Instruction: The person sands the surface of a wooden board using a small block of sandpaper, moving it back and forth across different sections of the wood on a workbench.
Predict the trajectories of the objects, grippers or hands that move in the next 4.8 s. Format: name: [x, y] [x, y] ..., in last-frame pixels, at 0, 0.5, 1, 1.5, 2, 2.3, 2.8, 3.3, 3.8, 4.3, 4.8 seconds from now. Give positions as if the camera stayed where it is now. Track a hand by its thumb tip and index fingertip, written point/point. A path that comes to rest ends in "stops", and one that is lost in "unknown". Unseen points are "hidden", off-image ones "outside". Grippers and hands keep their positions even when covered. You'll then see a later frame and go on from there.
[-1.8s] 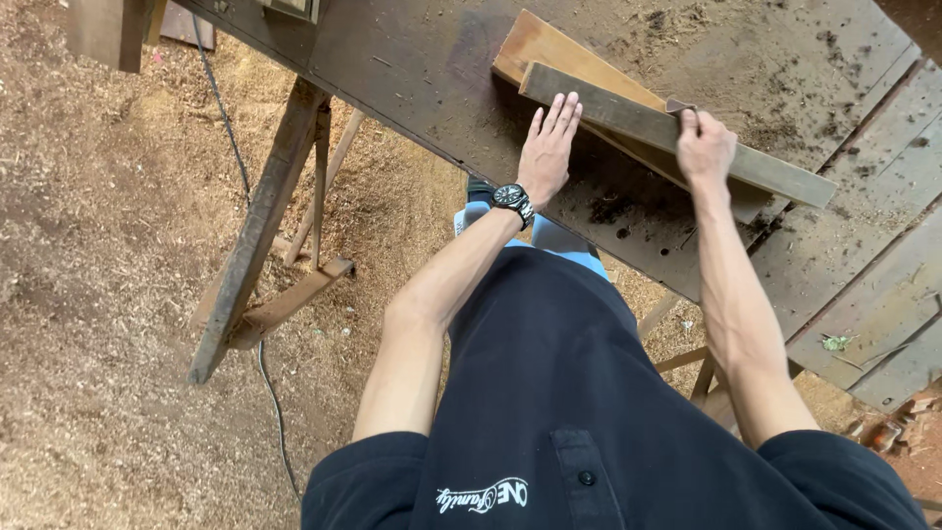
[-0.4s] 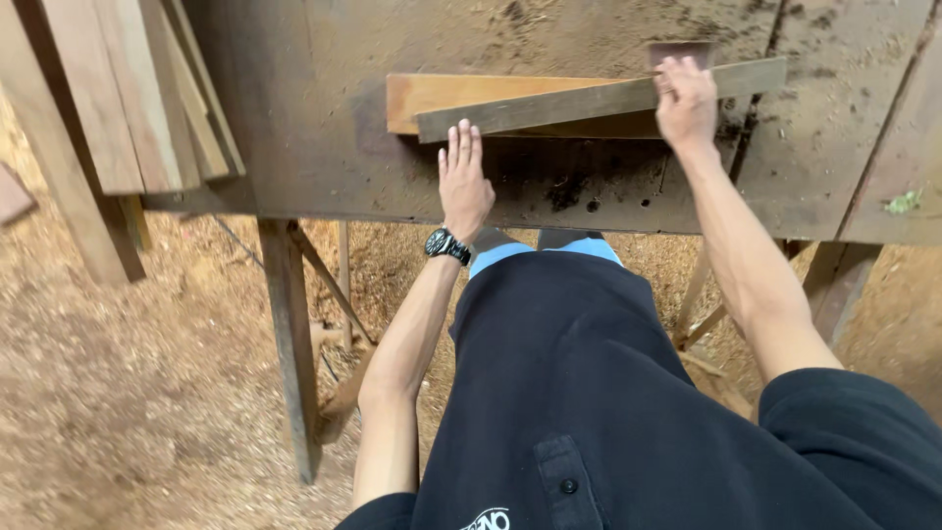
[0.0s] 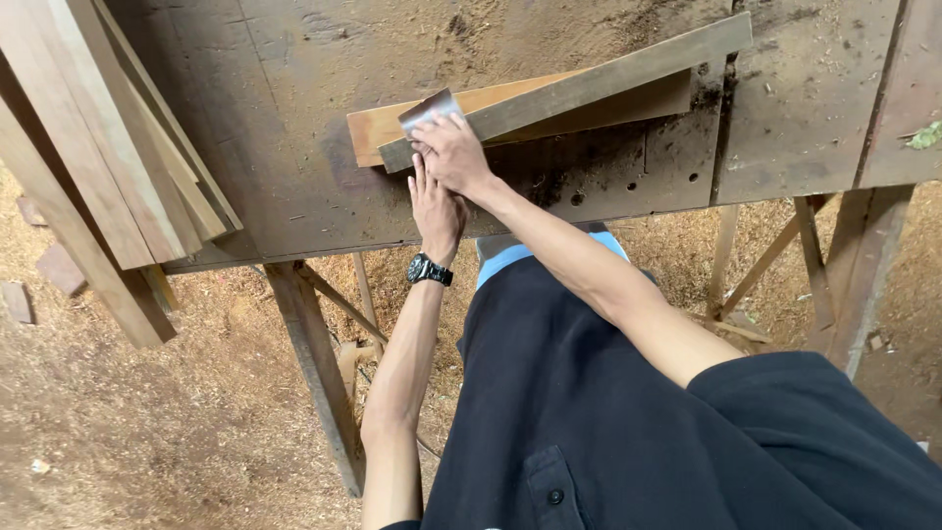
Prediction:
long gray-brown wooden board: [568, 94] [560, 99] [565, 102] [560, 97] [554, 106] [573, 96] [559, 103] [574, 108] [591, 97] [655, 19] [500, 64]
dark brown sandpaper piece: [431, 115] [681, 25] [574, 66] [520, 82] [702, 25] [451, 111] [680, 49] [769, 65] [713, 283] [646, 345] [683, 323]
left hand: [449, 198]/[433, 151] [447, 205]/[427, 154] [448, 204]/[429, 153] [447, 202]/[426, 154] [451, 205]/[431, 157] [457, 202]/[439, 156] [450, 206]/[434, 153] [458, 205]/[442, 154] [599, 118]/[608, 64] [614, 69]/[606, 25] [521, 64]/[470, 66]
right hand: [423, 139]/[420, 128] [651, 40]/[641, 51] [572, 94]/[556, 98] [509, 107]/[502, 97] [672, 38]/[660, 47] [460, 138]/[446, 125] [644, 83]/[634, 78] [776, 60]/[761, 57] [749, 280]/[737, 274] [665, 336]/[649, 337] [708, 308]/[696, 304]

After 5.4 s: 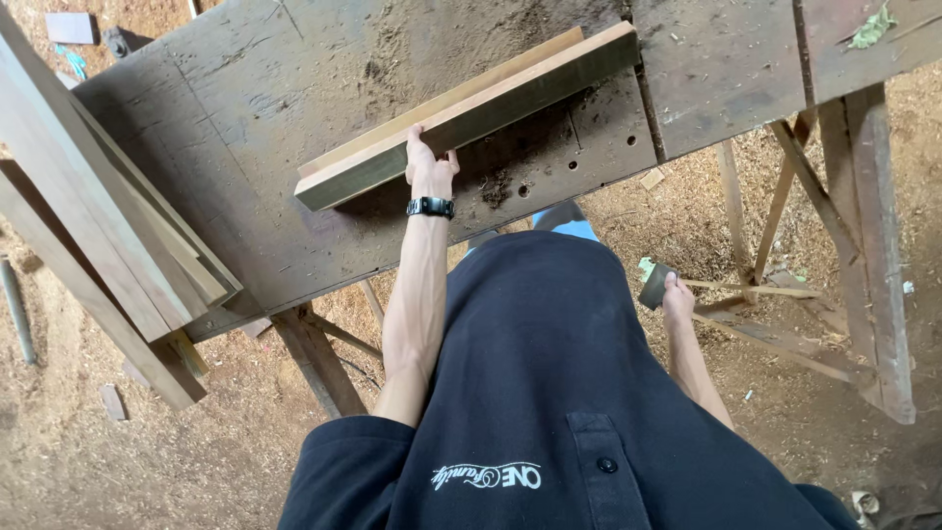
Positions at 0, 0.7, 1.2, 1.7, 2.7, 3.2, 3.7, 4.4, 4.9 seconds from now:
long gray-brown wooden board: [465, 118] [463, 113] [464, 111] [467, 106] [458, 104] [461, 99] [459, 107] [455, 116] [463, 110]
dark brown sandpaper piece: [656, 286] [688, 204] [606, 19] [460, 75] [521, 34] [373, 118] [532, 30] [582, 30] [603, 14]
left hand: [416, 124]/[425, 139] [417, 110]/[426, 131] [436, 158]/[409, 128] [434, 183]/[414, 129] [439, 182]/[420, 130] [437, 174]/[420, 133] [436, 188]/[414, 134] stops
right hand: [671, 264]/[662, 266] [686, 211]/[677, 210] [580, 45]/[579, 28] [460, 94]/[454, 91] [502, 55]/[498, 65] [361, 142]/[358, 135] [507, 58]/[506, 58] [547, 54]/[550, 37] [570, 38]/[578, 19]

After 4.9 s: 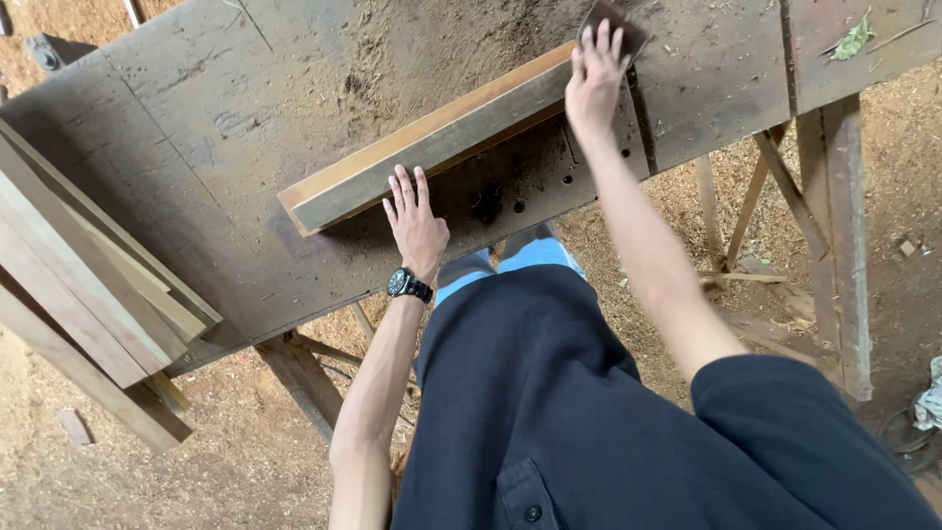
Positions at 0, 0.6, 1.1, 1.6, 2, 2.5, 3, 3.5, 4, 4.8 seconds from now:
long gray-brown wooden board: [462, 135] [459, 132] [468, 131] [470, 131] [469, 132] [469, 131] [446, 129] [425, 135] [415, 154] [416, 144]
dark brown sandpaper piece: [612, 31] [605, 58] [637, 49] [633, 37] [635, 38] [636, 33] [466, 86] [366, 131] [428, 107] [304, 162]
left hand: [435, 222]/[414, 168] [429, 222]/[413, 164] [431, 225]/[413, 167] [434, 226]/[414, 167] [436, 225]/[415, 167] [436, 222]/[416, 164] [418, 213]/[400, 160] [415, 208]/[396, 169] [405, 213]/[385, 175] [411, 197]/[391, 165]
right hand: [576, 55]/[583, 33] [576, 70]/[582, 49] [625, 66]/[629, 47] [623, 49]/[624, 33] [617, 54]/[619, 36] [608, 57]/[613, 36] [473, 119]/[465, 108] [374, 165]/[369, 157] [426, 131]/[425, 129] [320, 181]/[313, 171]

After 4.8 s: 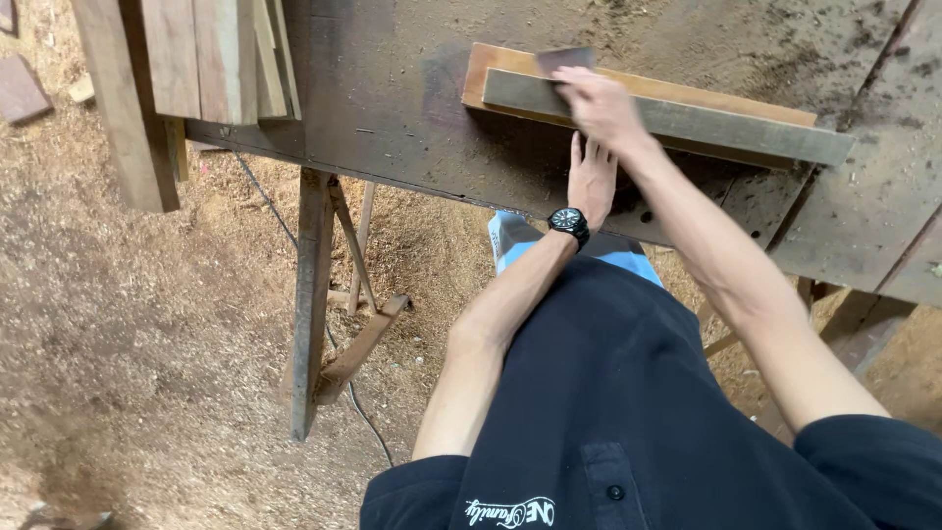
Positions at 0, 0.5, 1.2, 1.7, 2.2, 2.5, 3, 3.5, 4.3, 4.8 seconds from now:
long gray-brown wooden board: [665, 119] [684, 124] [685, 137] [662, 141] [664, 119] [648, 92] [637, 100] [631, 121] [658, 134] [668, 142]
dark brown sandpaper piece: [565, 63] [650, 85] [848, 113] [545, 87] [661, 97] [607, 59] [512, 86] [473, 69] [711, 107] [774, 153]
left hand: [612, 162]/[623, 122] [604, 177]/[632, 126] [603, 193]/[631, 136] [603, 172]/[611, 142] [623, 159]/[635, 121] [622, 149]/[630, 109] [612, 153]/[611, 119] [600, 157]/[608, 120] [579, 199]/[597, 139] [579, 197]/[607, 142]
right hand: [567, 91]/[560, 77] [640, 111]/[631, 106] [823, 127]/[812, 135] [552, 126]/[542, 110] [643, 128]/[633, 114] [605, 92]/[590, 89] [516, 132]/[502, 117] [482, 115]/[465, 99] [688, 128]/[677, 131] [737, 157]/[734, 149]

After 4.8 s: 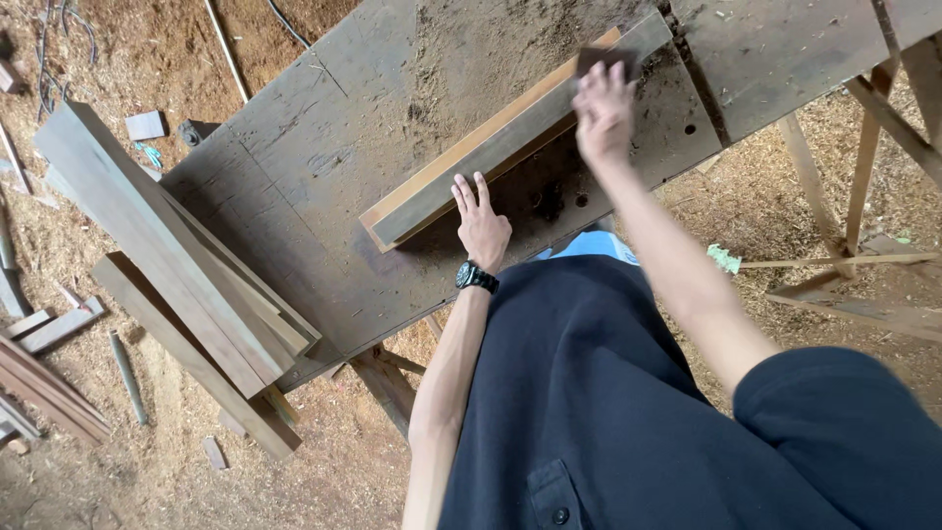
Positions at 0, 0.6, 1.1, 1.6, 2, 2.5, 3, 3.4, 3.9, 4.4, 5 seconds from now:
long gray-brown wooden board: [521, 131] [550, 156] [534, 170] [534, 192] [535, 175] [531, 168] [536, 166] [540, 164] [543, 167] [546, 172] [534, 169]
dark brown sandpaper piece: [605, 66] [740, 93] [705, 298] [529, 165] [598, 66] [589, 54] [594, 89] [511, 170] [504, 184] [533, 152] [486, 184]
left hand: [494, 220]/[475, 172] [471, 230]/[445, 196] [448, 254]/[440, 226] [476, 288]/[468, 267] [470, 286]/[469, 274] [474, 279]/[452, 261] [473, 272]/[450, 236] [476, 274]/[457, 234] [478, 273]/[460, 234] [474, 288]/[457, 250] [472, 285]/[452, 247]
right hand: [580, 95]/[574, 91] [744, 101]/[743, 124] [711, 281]/[698, 280] [530, 200]/[512, 183] [577, 106]/[567, 93] [568, 94]/[564, 94] [579, 121]/[576, 136] [524, 202]/[511, 199] [526, 209]/[504, 204] [543, 182]/[529, 172] [510, 212]/[490, 204]

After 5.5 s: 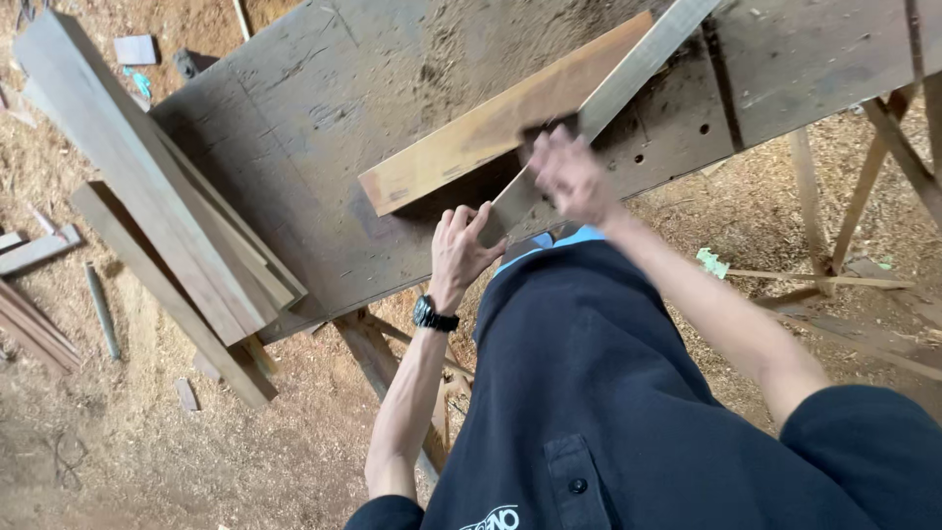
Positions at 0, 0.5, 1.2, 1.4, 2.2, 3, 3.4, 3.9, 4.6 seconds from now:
long gray-brown wooden board: [584, 125] [586, 120] [564, 125] [561, 123] [549, 107] [541, 118] stops
dark brown sandpaper piece: [549, 138] [589, 94] [587, 109] [572, 141] [518, 89] [525, 100] [443, 147] [667, 18] outside
left hand: [503, 245]/[486, 204] [497, 238]/[482, 197] [455, 214]/[446, 175] [450, 215]/[440, 179] [522, 202]/[505, 153] [527, 202]/[506, 155] [524, 192]/[495, 150] [513, 210]/[500, 157] [518, 211]/[500, 156]
right hand: [559, 168]/[538, 157] [579, 133]/[564, 126] [579, 145]/[569, 145] [571, 171]/[559, 158] [504, 118]/[503, 112] [506, 126]/[506, 125] [438, 175]/[437, 170] [624, 49]/[623, 44] [656, 29]/[652, 29]

